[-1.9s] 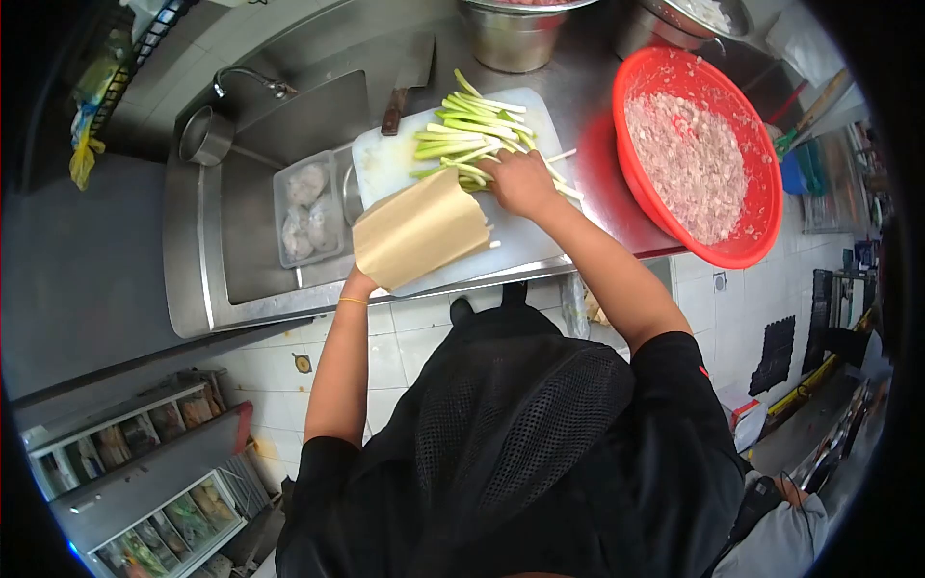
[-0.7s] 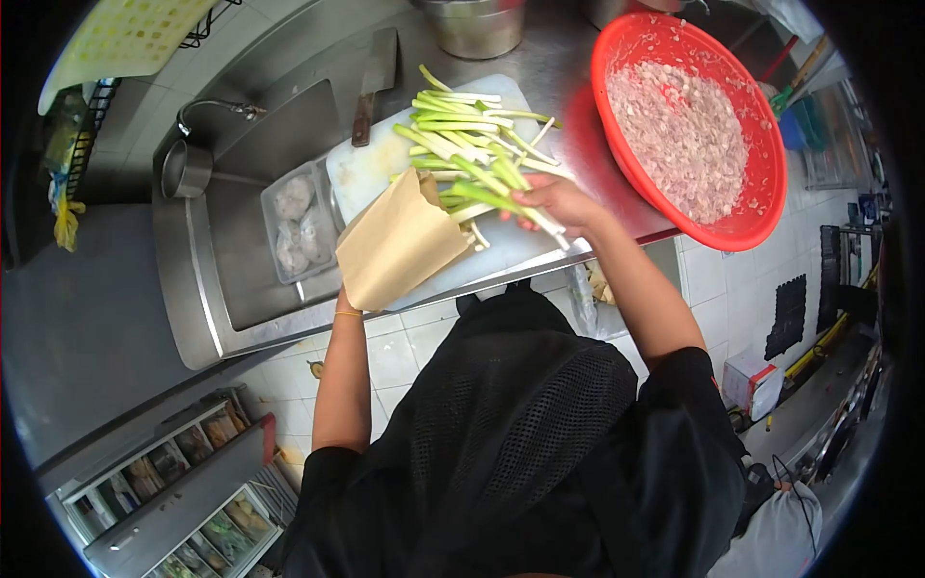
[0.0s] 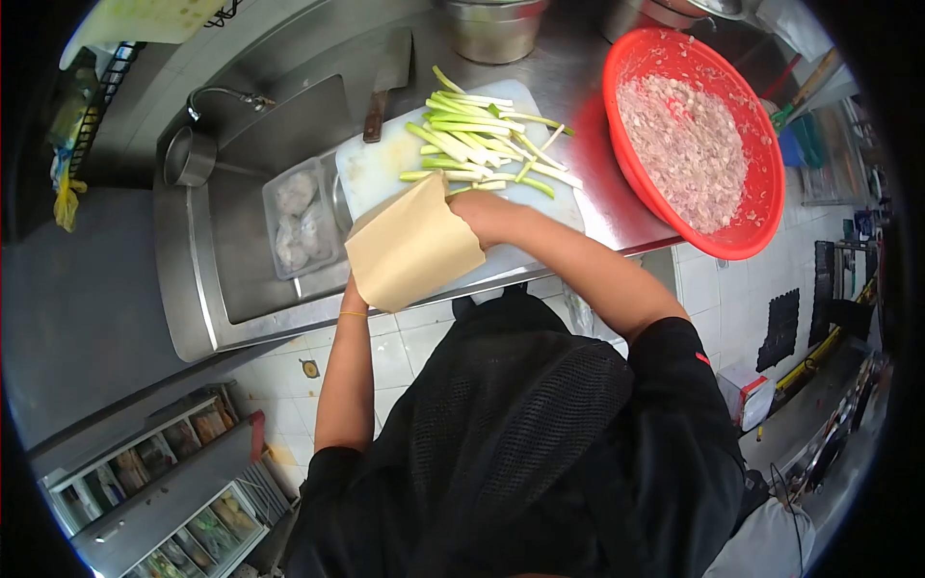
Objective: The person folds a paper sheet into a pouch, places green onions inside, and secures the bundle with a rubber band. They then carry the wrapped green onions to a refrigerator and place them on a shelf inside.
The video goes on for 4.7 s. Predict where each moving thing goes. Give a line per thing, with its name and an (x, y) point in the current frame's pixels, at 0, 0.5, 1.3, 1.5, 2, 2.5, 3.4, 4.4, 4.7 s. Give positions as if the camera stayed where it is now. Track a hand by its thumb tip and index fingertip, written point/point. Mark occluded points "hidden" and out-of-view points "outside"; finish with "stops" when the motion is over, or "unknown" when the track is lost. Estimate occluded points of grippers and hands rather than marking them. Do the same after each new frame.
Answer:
left hand: (382, 246)/(383, 230) (391, 256)/(393, 236) (408, 268)/(395, 240) (416, 271)/(402, 236) (394, 268)/(385, 242) (411, 268)/(403, 241) (363, 250)/(376, 236) (360, 238)/(384, 222) (389, 226)/(404, 217)
right hand: (452, 241)/(444, 222) (465, 239)/(459, 237) (492, 231)/(480, 190) (500, 227)/(488, 185) (566, 190)/(557, 176) (494, 182)/(487, 171) (462, 227)/(457, 214) (478, 241)/(471, 209) (477, 226)/(466, 202)

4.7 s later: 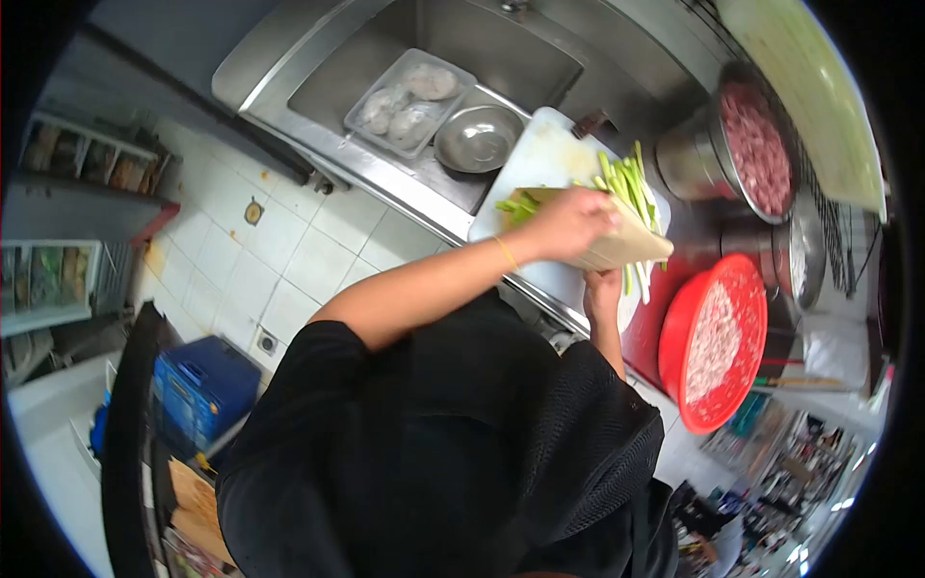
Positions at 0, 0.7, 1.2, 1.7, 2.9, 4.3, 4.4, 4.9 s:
brown paper sheet: (614, 243) (575, 209) (587, 222) (580, 224) (581, 224) (550, 229) (547, 229) (548, 238)
handful of green onions: hidden hidden hidden (647, 205) (681, 230) hidden hidden hidden
left hand: (613, 216)/(614, 220) (635, 230)/(619, 236) (568, 201)/(576, 196) (541, 187)/(553, 183) (555, 218)/(553, 186) (517, 202)/(521, 194) stops
right hand: (583, 260)/(589, 239) (591, 270)/(612, 243) (580, 274)/(607, 242) (633, 228)/(670, 212) (673, 258)/(681, 231) (535, 234)/(536, 199) (537, 237)/(538, 201) (598, 260)/(600, 243)

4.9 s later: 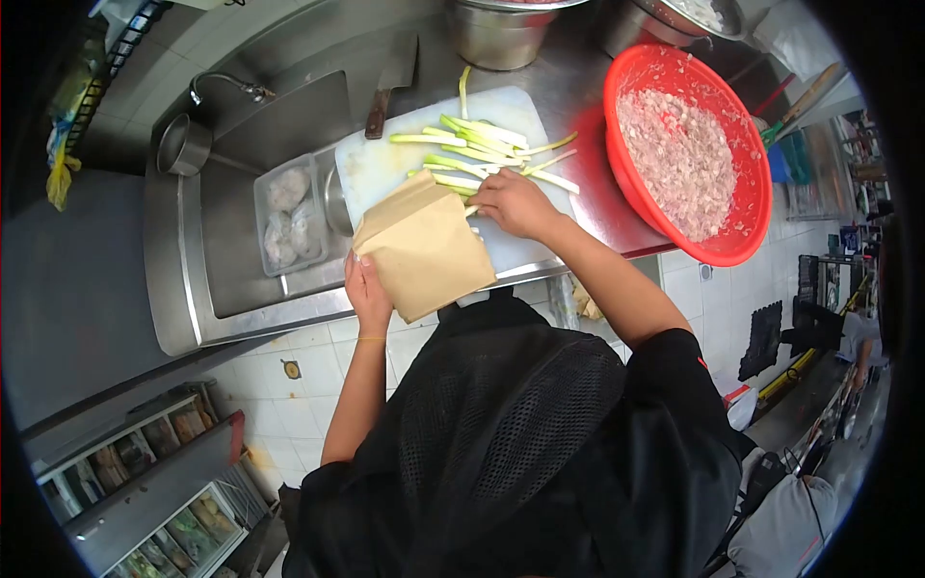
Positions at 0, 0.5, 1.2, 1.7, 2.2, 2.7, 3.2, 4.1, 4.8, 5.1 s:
brown paper sheet: (423, 246) (414, 240) (407, 238) (407, 247) stops
handful of green onions: hidden hidden hidden hidden hidden (471, 147) (471, 147) (490, 150) hidden hidden
left hand: (366, 253)/(374, 242) (329, 239)/(357, 229) (334, 241)/(353, 226) (335, 255)/(353, 235) (339, 251)/(355, 232) (337, 250)/(354, 233) (333, 254)/(352, 235) (333, 260)/(351, 240) (341, 255)/(351, 228) (345, 258)/(352, 232)
right hand: (485, 213)/(472, 199) (472, 215)/(462, 210) (490, 232)/(465, 203) (538, 192)/(542, 171) (526, 207)/(519, 190) (425, 237)/(405, 219) (417, 239)/(402, 223) (521, 164)/(512, 144) (479, 226)/(462, 207) (420, 241)/(394, 221)

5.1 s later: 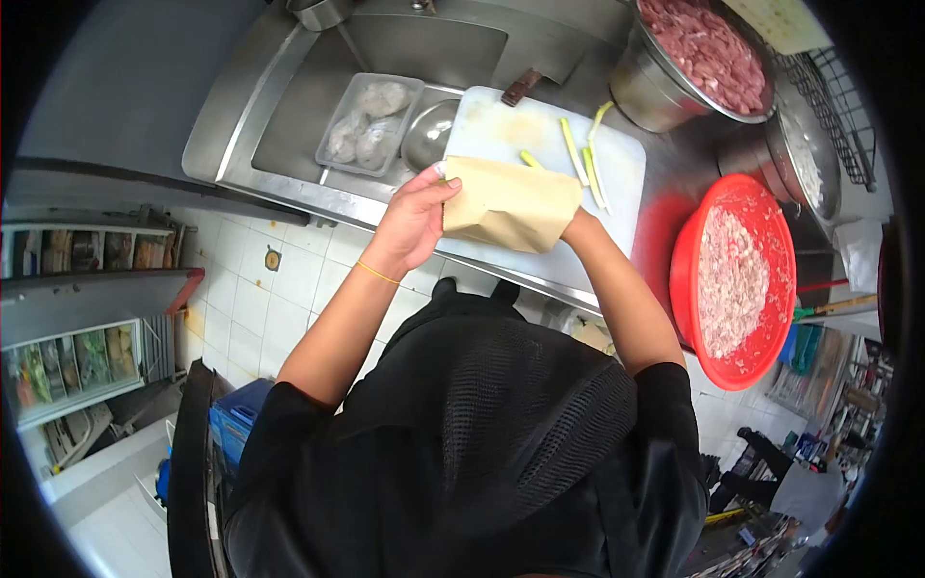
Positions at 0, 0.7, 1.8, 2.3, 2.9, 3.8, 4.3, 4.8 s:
brown paper sheet: (509, 205) (505, 200) (507, 207) (504, 220) (500, 244) (509, 233) stops
bunch of green onions: (581, 156) (581, 156) (600, 144) (573, 154) (553, 147) (608, 163) (679, 156) (680, 182)
left hand: (454, 176)/(470, 161) (443, 178)/(456, 160) (447, 198)/(455, 178) (439, 223)/(448, 201) (439, 261)/(453, 235) (441, 231)/(453, 205) stops
right hand: (503, 209)/(492, 179) (542, 197)/(535, 177) (591, 164)/(597, 157) (548, 195)/(556, 144) (529, 186)/(541, 138) (596, 194)/(606, 176) (633, 180)/(643, 161) (633, 184)/(644, 175)

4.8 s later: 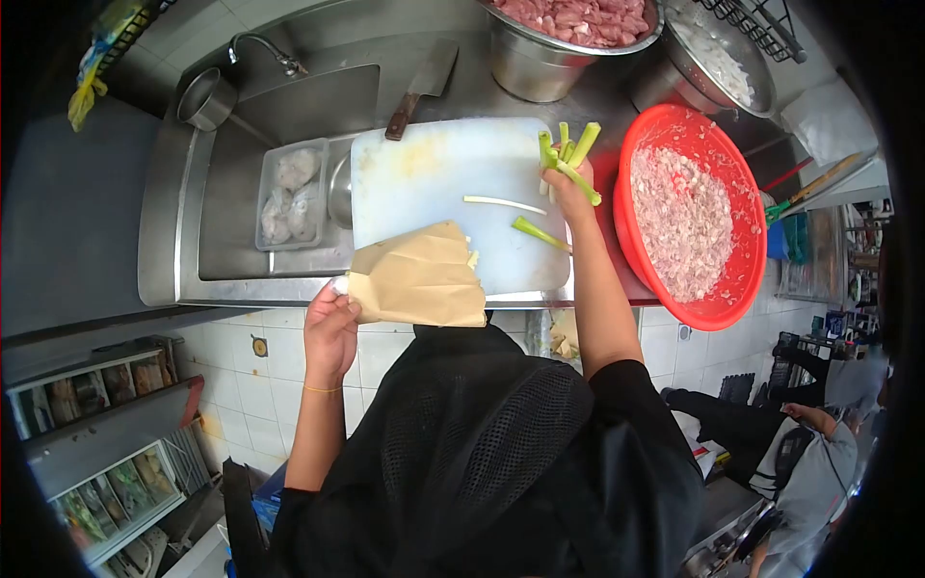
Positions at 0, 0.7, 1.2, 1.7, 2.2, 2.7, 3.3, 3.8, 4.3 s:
brown paper sheet: (418, 276) (418, 278) (416, 278) (415, 278) (415, 276) (403, 261) (397, 256) (417, 258) (405, 260)
bunch of green onions: (567, 156) (547, 139) (560, 151) (495, 141) (484, 196) (527, 226) (465, 254) (481, 261) (478, 260)
left hand: (352, 301)/(355, 270) (352, 301)/(355, 272) (352, 302)/(354, 273) (354, 302)/(357, 267) (355, 301)/(357, 269) (334, 271)/(339, 243) (331, 264)/(337, 233) (357, 269)/(342, 223) (360, 265)/(342, 216)
right hand: (540, 167)/(549, 152) (527, 144)/(537, 143) (532, 150)/(543, 157) (506, 156)/(513, 144) (504, 209)/(494, 180) (547, 234)/(541, 215) (491, 248)/(462, 234) (492, 255)/(473, 245) (395, 259)/(378, 247)

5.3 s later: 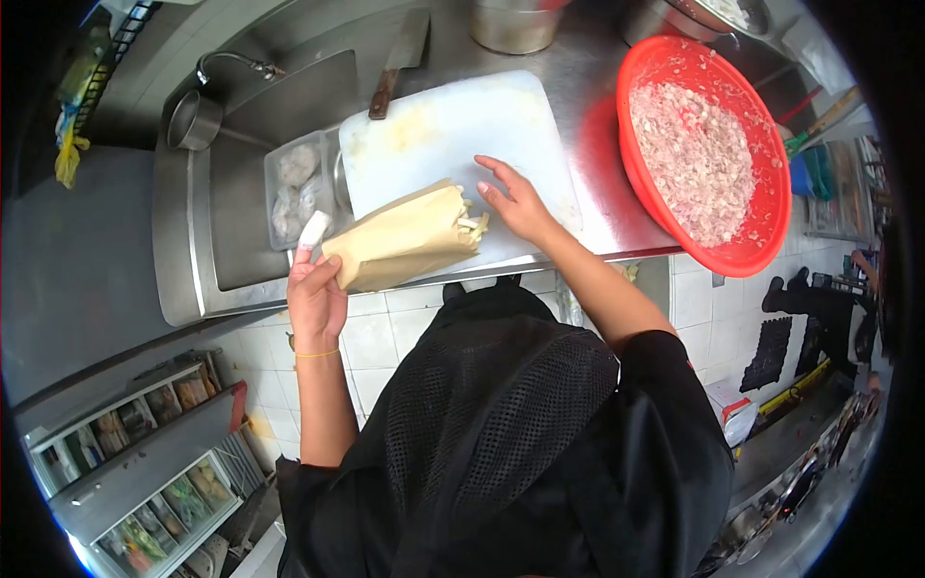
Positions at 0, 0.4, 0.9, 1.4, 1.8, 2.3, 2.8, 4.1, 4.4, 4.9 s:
brown paper sheet: (400, 237) (405, 235) (402, 233) (392, 240) (404, 231) (401, 228) (409, 225) (373, 219) (346, 203) (316, 221)
bunch of green onions: (471, 225) hidden hidden hidden hidden hidden hidden (330, 206) (293, 170) (258, 160)
left hand: (336, 253)/(320, 215) (337, 251)/(323, 214) (336, 248)/(323, 210) (328, 259)/(304, 222) (400, 258)/(356, 214) (381, 220)/(369, 205) (373, 202)/(356, 192) (362, 221)/(367, 202) (329, 206)/(347, 175) (301, 220)/(305, 171)
right hand: (479, 183)/(477, 157) (450, 201)/(446, 170) (471, 179)/(473, 144) (427, 210)/(421, 206) (427, 200)/(421, 197) (415, 187)/(415, 175) (420, 184)/(434, 148) (371, 239)/(385, 185) (337, 237)/(354, 158) (307, 232)/(324, 172)

